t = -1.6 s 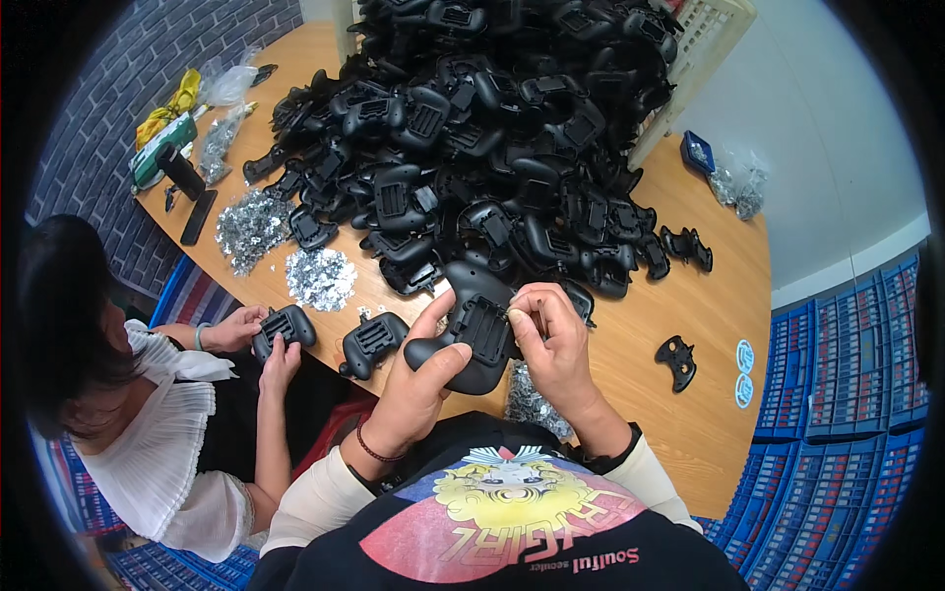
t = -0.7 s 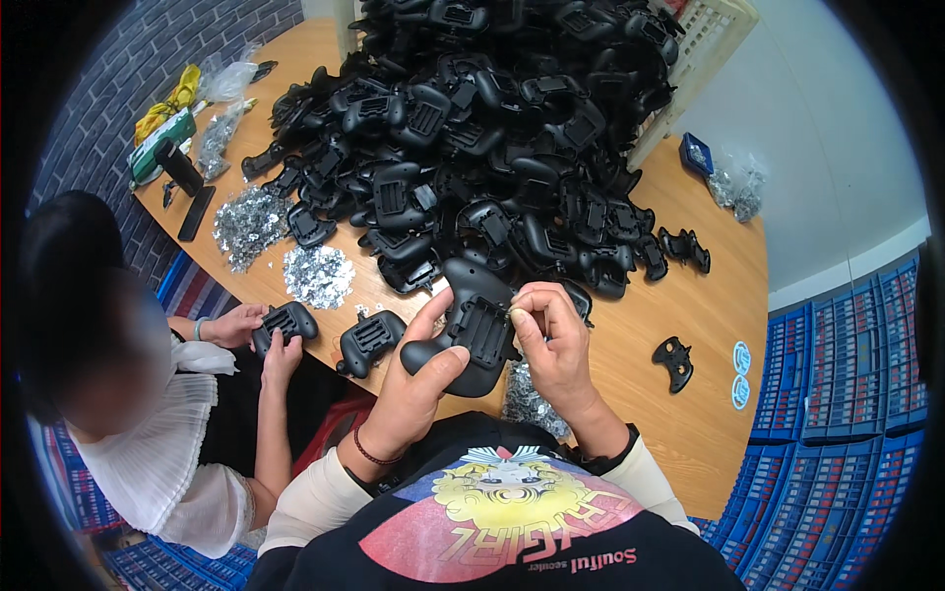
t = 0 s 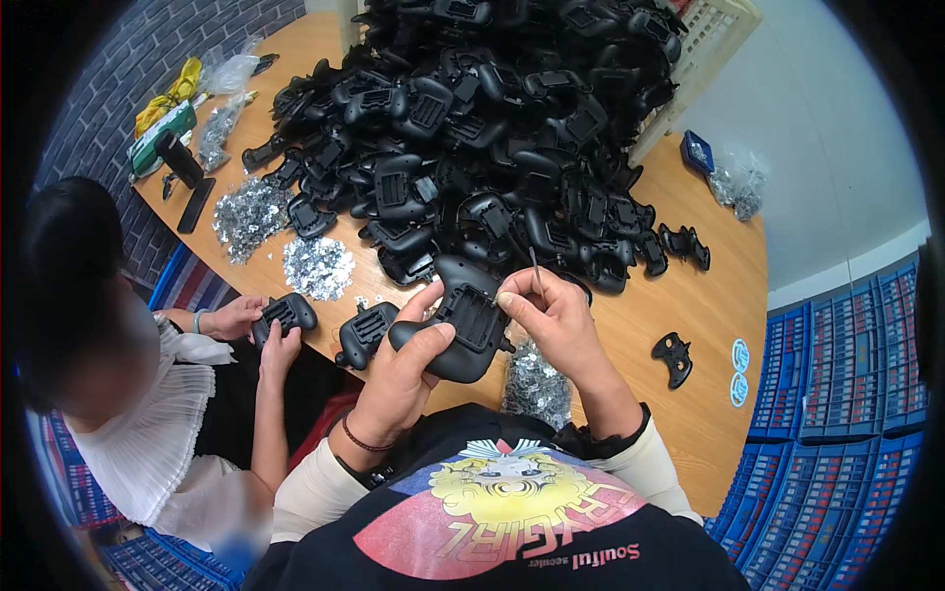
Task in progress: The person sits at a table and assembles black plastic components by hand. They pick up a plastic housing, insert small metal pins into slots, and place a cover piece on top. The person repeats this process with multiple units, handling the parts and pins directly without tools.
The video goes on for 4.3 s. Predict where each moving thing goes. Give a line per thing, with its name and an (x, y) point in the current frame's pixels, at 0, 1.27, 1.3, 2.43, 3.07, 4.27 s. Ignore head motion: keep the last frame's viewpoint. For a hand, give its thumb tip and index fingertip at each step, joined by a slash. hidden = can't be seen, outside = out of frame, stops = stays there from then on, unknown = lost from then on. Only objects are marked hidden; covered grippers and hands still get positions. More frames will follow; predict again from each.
thin metal pick tool: (536, 275) (529, 286) (524, 288) (501, 301) (487, 294) (490, 295)
left hand: (442, 328)/(446, 288) (452, 342)/(447, 284) (452, 342)/(447, 284) (457, 347)/(442, 281) (453, 343)/(438, 275) (445, 357)/(439, 272)

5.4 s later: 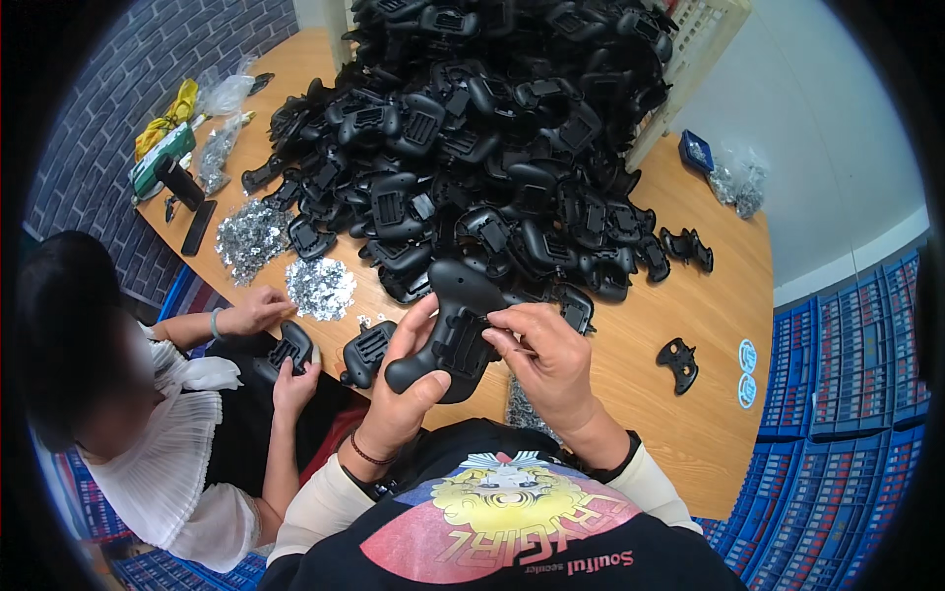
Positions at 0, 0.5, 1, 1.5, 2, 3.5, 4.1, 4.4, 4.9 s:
black plastic controller housing: (458, 332) (456, 334) (454, 336) (459, 336) hidden (427, 326) (360, 332) (338, 330) (326, 325)
thin metal pick tool: (483, 319) (481, 316) (485, 321) (488, 322) (490, 325) (489, 305) (419, 299) (388, 297) (345, 294)
right hand: (492, 337)/(499, 318) (497, 331)/(501, 312) (502, 333)/(505, 310) (502, 338)/(506, 315) (492, 340)/(498, 318) (487, 322)/(478, 288) (406, 319)/(386, 302) (378, 318)/(357, 302) (356, 307)/(347, 287)

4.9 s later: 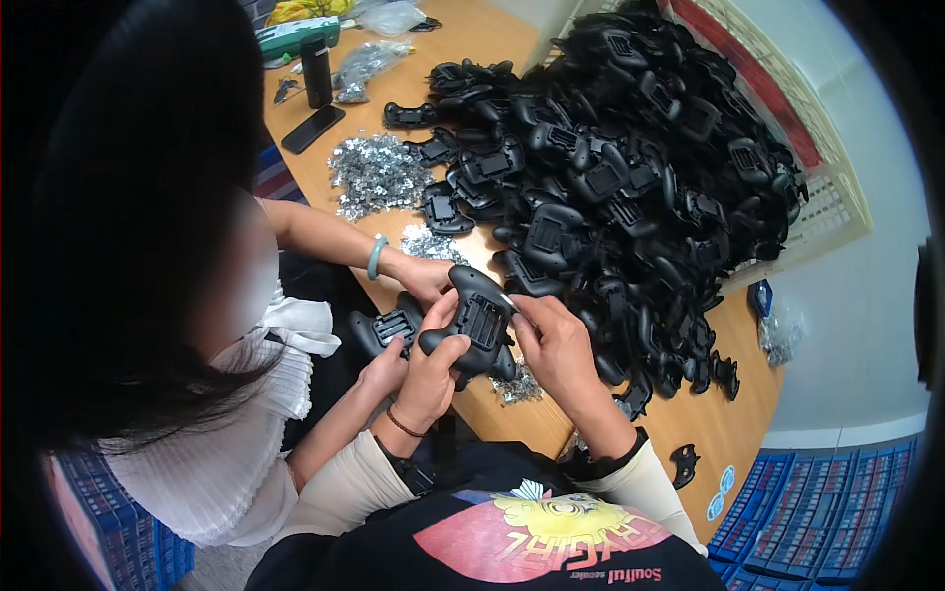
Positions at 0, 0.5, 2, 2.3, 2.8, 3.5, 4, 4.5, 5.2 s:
black plastic controller housing: (475, 322) (496, 328) (546, 473) (525, 463) (479, 443) (494, 418) (503, 408) (539, 440) (536, 439)
thin metal pick tool: (511, 303) (529, 284) (581, 512) (572, 495) (506, 486) (511, 443) (509, 430) (566, 480) (550, 471)
left hand: (465, 341)/(462, 292) (491, 355)/(487, 300) (507, 481)/(558, 459) (500, 518)/(545, 453) (499, 467)/(506, 442) (512, 434)/(524, 389) (508, 421)/(535, 367) (546, 493)/(555, 424) (540, 469)/(548, 439)
right hand: (519, 322)/(515, 297) (521, 318)/(524, 292) (572, 470)/(584, 466) (557, 453)/(562, 447) (517, 455)/(502, 432) (523, 435)/(509, 401) (524, 426)/(512, 389) (555, 453)/(570, 442) (543, 449)/(560, 433)

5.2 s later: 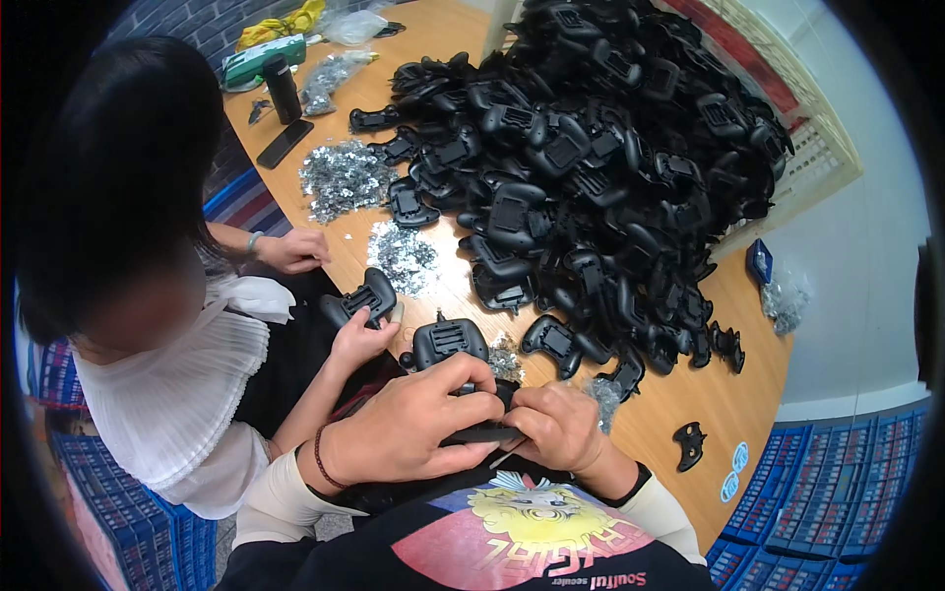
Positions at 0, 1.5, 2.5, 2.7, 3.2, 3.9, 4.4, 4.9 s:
black plastic controller housing: (484, 418) (479, 374) (463, 372) (457, 371) (449, 365) (440, 371) (417, 367) (403, 374)
thin metal pick tool: (506, 454) (522, 325) (506, 338) (531, 349) (522, 374) (521, 370) (522, 364) (467, 295)
left hand: (487, 450)/(490, 416) (462, 353)/(477, 348) (459, 353)/(466, 350) (452, 352)/(458, 349) (435, 339)/(447, 341) (426, 344)/(435, 338) (405, 343)/(400, 313) (389, 353)/(391, 316)
right hand: (502, 431)/(512, 412) (501, 364)/(505, 351) (509, 337)/(499, 339) (528, 358)/(528, 357) (528, 382)/(532, 372) (521, 377)/(528, 373) (526, 371)/(531, 370) (466, 303)/(468, 301)

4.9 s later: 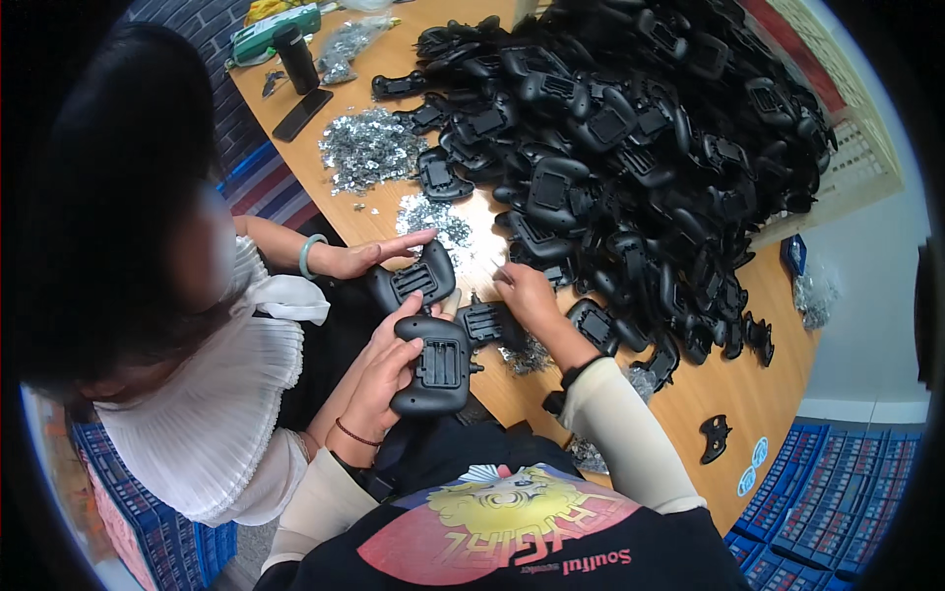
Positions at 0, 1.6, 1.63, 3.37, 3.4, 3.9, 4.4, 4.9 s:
black plastic controller housing: (436, 365) (480, 368) (482, 369) (503, 371) stops
thin metal pick tool: (502, 275) (563, 343) (565, 346) (530, 336) (530, 336) (541, 338) (553, 328) (550, 326)
left hand: (421, 344)/(423, 302) (461, 342)/(474, 337) (465, 343)/(478, 338) (494, 345)/(500, 347) (494, 346)/(500, 349) (492, 345)/(498, 346) (495, 350)/(500, 343) (507, 356)/(513, 342)
right hand: (501, 283)/(502, 281) (525, 346)/(516, 339) (528, 350)/(518, 342) (535, 354)/(539, 346) (535, 354)/(539, 347) (542, 353)/(542, 340) (538, 347)/(540, 326) (529, 350)/(536, 331)

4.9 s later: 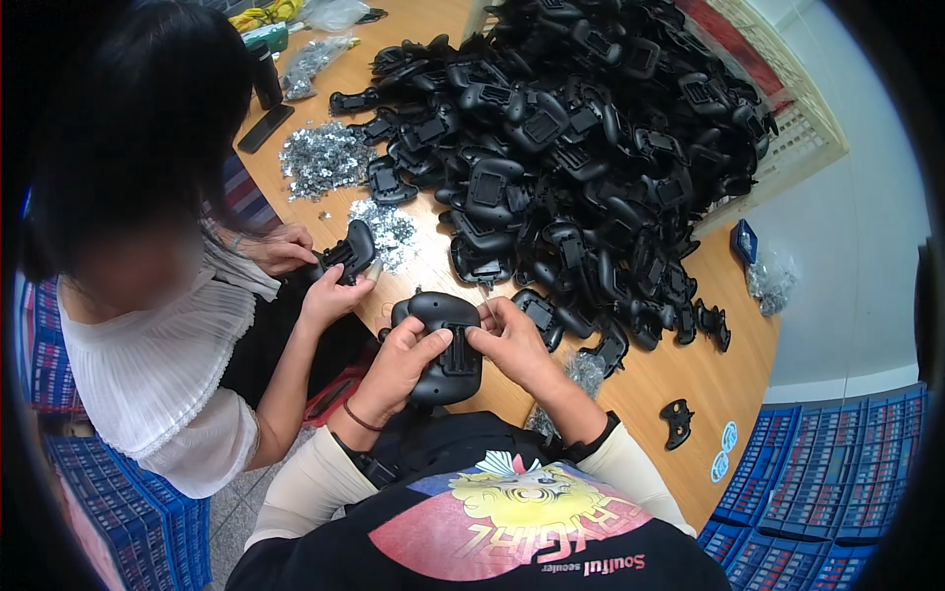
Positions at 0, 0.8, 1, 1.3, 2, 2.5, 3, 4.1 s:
black plastic controller housing: (447, 349) (449, 345) (447, 342) (445, 343) (441, 341) (439, 337) (447, 328) (495, 312)
thin metal pick tool: (487, 307) (487, 303) (494, 299) (492, 302) (462, 333) (451, 332) (460, 323) (524, 391)
left hand: (444, 332)/(450, 322) (444, 328)/(451, 312) (432, 319)/(443, 314) (424, 314)/(439, 312) (422, 312)/(436, 311) (425, 310)/(434, 300) (432, 300)/(443, 289) (460, 317)/(463, 292)
right hand: (467, 330)/(475, 315) (469, 327)/(478, 307) (479, 317)/(480, 301) (479, 323)/(481, 303) (452, 393)/(468, 315) (465, 381)/(464, 311) (484, 363)/(474, 302) (513, 365)/(491, 336)

